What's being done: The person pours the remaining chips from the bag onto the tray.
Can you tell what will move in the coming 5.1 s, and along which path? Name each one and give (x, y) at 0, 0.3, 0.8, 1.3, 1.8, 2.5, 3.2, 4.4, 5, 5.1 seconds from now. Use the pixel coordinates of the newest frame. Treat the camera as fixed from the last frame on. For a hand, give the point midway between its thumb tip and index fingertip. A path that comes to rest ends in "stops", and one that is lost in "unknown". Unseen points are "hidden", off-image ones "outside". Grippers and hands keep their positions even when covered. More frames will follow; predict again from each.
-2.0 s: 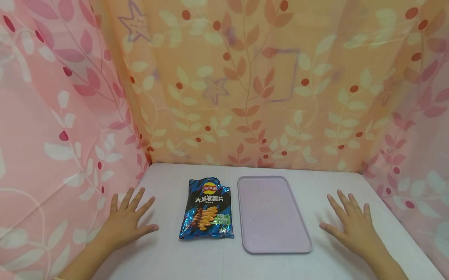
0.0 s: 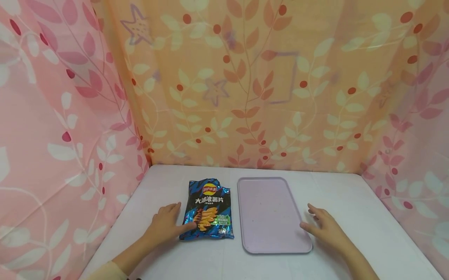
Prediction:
blue Lay's chip bag: (208, 209) (208, 209) (209, 208) (210, 206) (211, 205) (215, 200) (219, 198) (231, 168) (242, 166) (242, 166)
left hand: (186, 215) (189, 217) (192, 217) (194, 212) (195, 210) (197, 206) (198, 206) (204, 171) (218, 156) (218, 156)
right hand: (305, 216) (303, 219) (301, 222) (299, 225) (300, 226) (300, 226) (300, 226) (300, 225) (300, 225) (302, 222)

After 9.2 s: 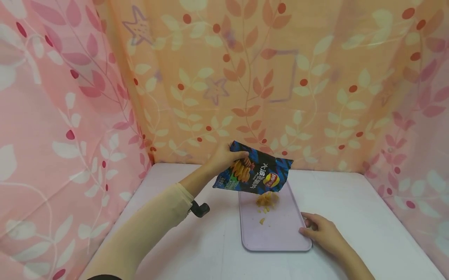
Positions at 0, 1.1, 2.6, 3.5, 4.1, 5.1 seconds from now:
left hand: (247, 153) (248, 154) (252, 149) (257, 145) (258, 148) (255, 149)

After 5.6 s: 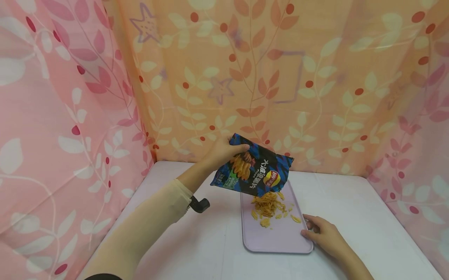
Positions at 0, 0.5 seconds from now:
left hand: (246, 147) (237, 141)

